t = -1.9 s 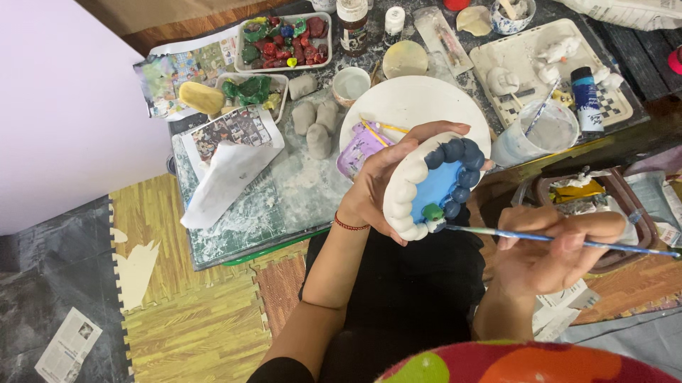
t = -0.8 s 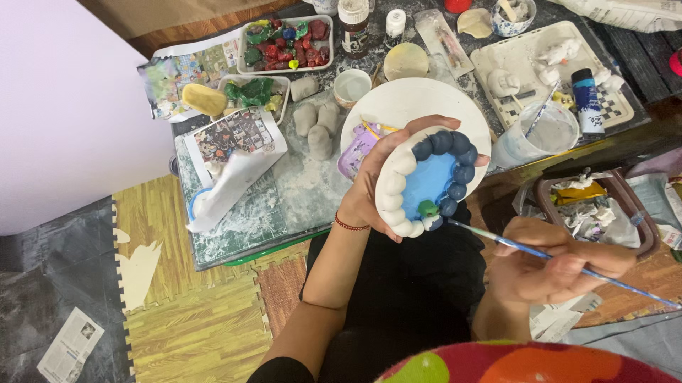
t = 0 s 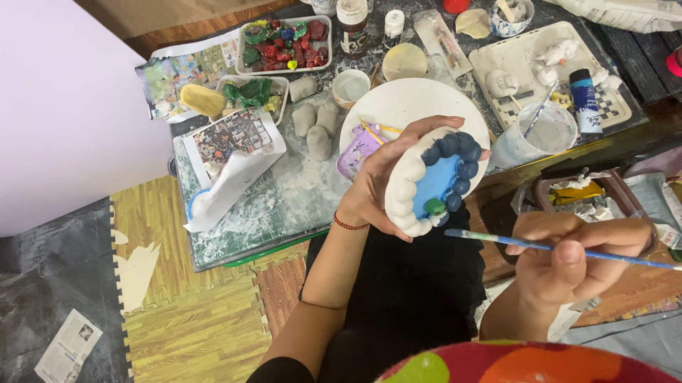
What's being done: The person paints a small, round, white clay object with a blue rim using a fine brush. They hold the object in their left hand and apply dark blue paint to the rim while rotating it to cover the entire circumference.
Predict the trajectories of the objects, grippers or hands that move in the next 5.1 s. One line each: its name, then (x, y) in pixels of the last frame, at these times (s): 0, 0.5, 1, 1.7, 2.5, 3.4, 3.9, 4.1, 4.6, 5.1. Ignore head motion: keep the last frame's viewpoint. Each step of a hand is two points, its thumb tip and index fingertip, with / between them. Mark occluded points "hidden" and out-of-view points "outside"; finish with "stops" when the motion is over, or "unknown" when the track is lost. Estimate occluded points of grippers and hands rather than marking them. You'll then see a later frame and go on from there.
round clay pond dish with blue and white pebble rim: (433, 182) (438, 185) (446, 181) (437, 164) (429, 152) (426, 148) (424, 145) (421, 142) (411, 123) (410, 114)
fine blue-handled paintbrush: (563, 250) (561, 276) (552, 289) (502, 282) (525, 272) (538, 275) (505, 266) (503, 265) (523, 225) (450, 208)
left hand: (409, 245)/(418, 145) (412, 247)/(424, 153) (421, 244)/(431, 151) (433, 223)/(431, 120) (436, 210)/(425, 107) (438, 200)/(418, 98) (439, 193)/(416, 93) (438, 191)/(413, 93) (426, 173)/(393, 79) (429, 164)/(388, 77)
right hand: (569, 241)/(585, 233) (565, 268)/(586, 263) (542, 282)/(574, 263) (500, 277)/(523, 282) (528, 264)/(559, 263) (537, 260)/(565, 252) (492, 245)/(513, 253) (488, 247)/(507, 250) (506, 207)/(527, 211) (435, 205)/(445, 204)

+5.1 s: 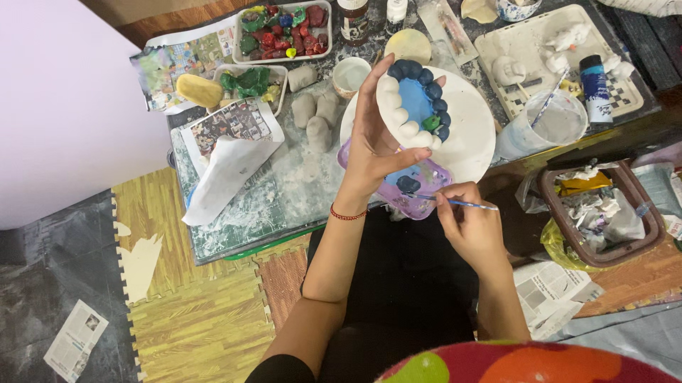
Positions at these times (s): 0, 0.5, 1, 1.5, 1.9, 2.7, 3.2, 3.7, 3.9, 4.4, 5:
round clay pond dish with blue and white pebble rim: (413, 104) (413, 104) (413, 103) (415, 102) (420, 132) (423, 152) (430, 167) (439, 171) (442, 173) (453, 168) (458, 167)
fine blue-handled paintbrush: (453, 201) (458, 198) (456, 202) (486, 201) (559, 237) (553, 258) (561, 269) (584, 270) (577, 254) (571, 258) (556, 265)
left hand: (433, 157)/(391, 64) (433, 156)/(391, 61) (434, 155)/(391, 61) (433, 157)/(393, 61) (438, 188)/(387, 80) (436, 207)/(377, 118) (452, 203)/(408, 164) (453, 195)/(427, 177) (464, 202)/(435, 185) (463, 198)/(473, 204) (461, 196)/(476, 203)
right hand: (437, 198)/(448, 197) (448, 189)/(460, 190) (449, 194)/(462, 199) (484, 191)/(489, 197) (571, 230)/(566, 234) (569, 252)/(584, 245) (570, 257)/(590, 257) (598, 251)/(610, 250) (602, 246)/(609, 237) (580, 241)/(589, 239) (556, 249)/(574, 244)

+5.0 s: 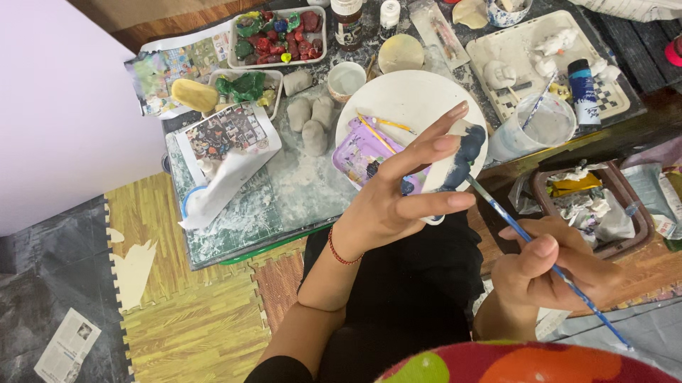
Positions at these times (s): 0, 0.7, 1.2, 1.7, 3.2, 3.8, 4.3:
round clay pond dish with blue and white pebble rim: (452, 166) (415, 160) (409, 153) (420, 157) (422, 148) (422, 141) (418, 153)
fine blue-handled paintbrush: (550, 262) (556, 248) (558, 250) (561, 254) (559, 269) (541, 263) (572, 267)
left hand: (455, 195)/(469, 201) (439, 192)/(374, 143) (435, 199)/(366, 124) (441, 190)/(390, 140) (447, 200)/(402, 91) (442, 200)/(396, 92) (444, 199)/(375, 121)
right hand: (549, 246)/(567, 241) (575, 235)/(584, 236) (566, 242)/(588, 241) (562, 236)/(587, 237) (566, 259)/(587, 257) (542, 261)/(571, 266) (564, 245)/(601, 250)

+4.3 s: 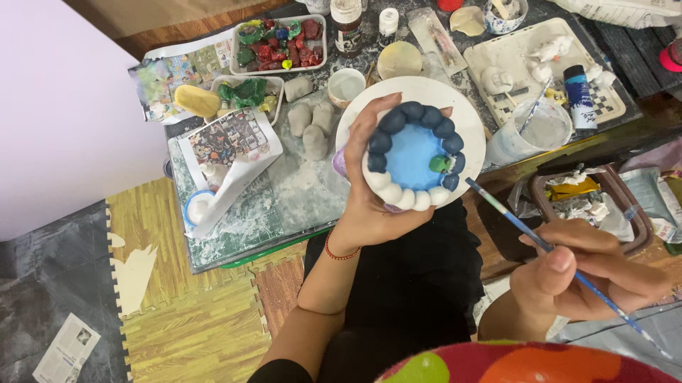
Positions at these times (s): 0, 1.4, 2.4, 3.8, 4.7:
round clay pond dish with blue and white pebble rim: (415, 156) (439, 172) (431, 154) (438, 140) (435, 136)
fine blue-handled paintbrush: (568, 268) (575, 247) (545, 275) (579, 226) (549, 240)
left hand: (442, 201)/(372, 126) (462, 203)/(434, 169) (458, 200)/(387, 120) (449, 201)/(416, 86) (442, 195)/(422, 81)
right hand: (559, 246)/(596, 251) (555, 227)/(592, 236) (558, 269)/(590, 284) (596, 217)/(598, 220) (553, 234)/(575, 234)

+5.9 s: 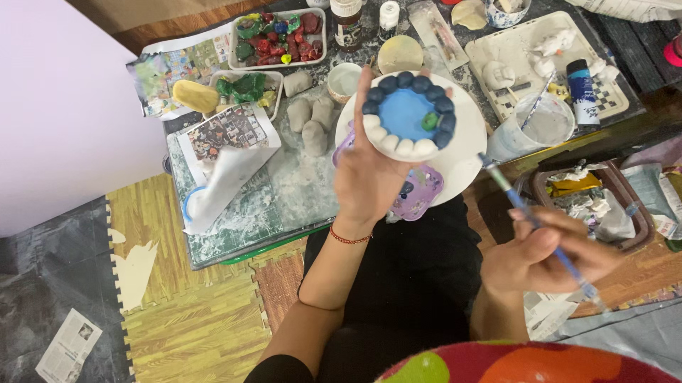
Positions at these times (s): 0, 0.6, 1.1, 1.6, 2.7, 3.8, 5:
round clay pond dish with blue and white pebble rim: (408, 116) (386, 113) (386, 109) (390, 105) (383, 100) (423, 144) (447, 177)
fine blue-handled paintbrush: (541, 231) (461, 201) (444, 205) (440, 206) (467, 202) (544, 243) (554, 258)
left hand: (359, 135)/(371, 70) (351, 111)/(367, 76) (352, 107)/(366, 73) (363, 105)/(369, 75) (347, 95)/(359, 61) (362, 139)/(391, 95) (387, 188)/(437, 163)
right hand: (559, 236)/(570, 231) (451, 193)/(455, 196) (433, 197)/(440, 198) (429, 202)/(434, 200) (474, 191)/(470, 201) (548, 234)/(560, 231) (554, 246)/(568, 243)

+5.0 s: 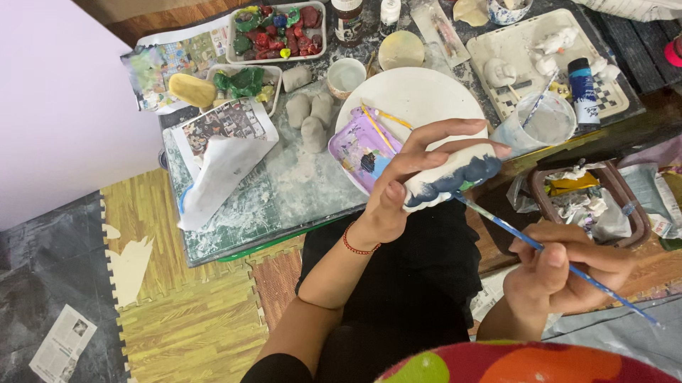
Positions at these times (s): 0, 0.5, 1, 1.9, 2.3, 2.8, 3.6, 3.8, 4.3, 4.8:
round clay pond dish with blue and white pebble rim: (452, 176) (453, 176) (450, 172) (452, 167) (455, 164) (462, 173) (431, 145) (428, 143) (428, 139) (419, 136)
fine blue-handled paintbrush: (556, 259) (561, 266) (538, 254) (523, 267) (517, 264) (537, 269) (532, 264) (539, 273) (511, 260) (488, 260)
left hand: (390, 185)/(442, 161) (395, 188)/(447, 165) (394, 188)/(444, 164) (403, 193)/(453, 164) (409, 190)/(459, 163) (414, 202)/(475, 173) (367, 134)/(399, 89) (372, 128)/(395, 80) (378, 119)/(401, 78) (377, 122)/(392, 80)
right hand: (556, 246)/(570, 243) (564, 248)/(575, 249) (558, 252)/(570, 244) (524, 250)/(508, 247) (508, 241)/(505, 245) (522, 248)/(544, 245) (535, 255)/(546, 249) (559, 265)/(555, 260) (514, 267)/(538, 270) (495, 260)/(516, 265)

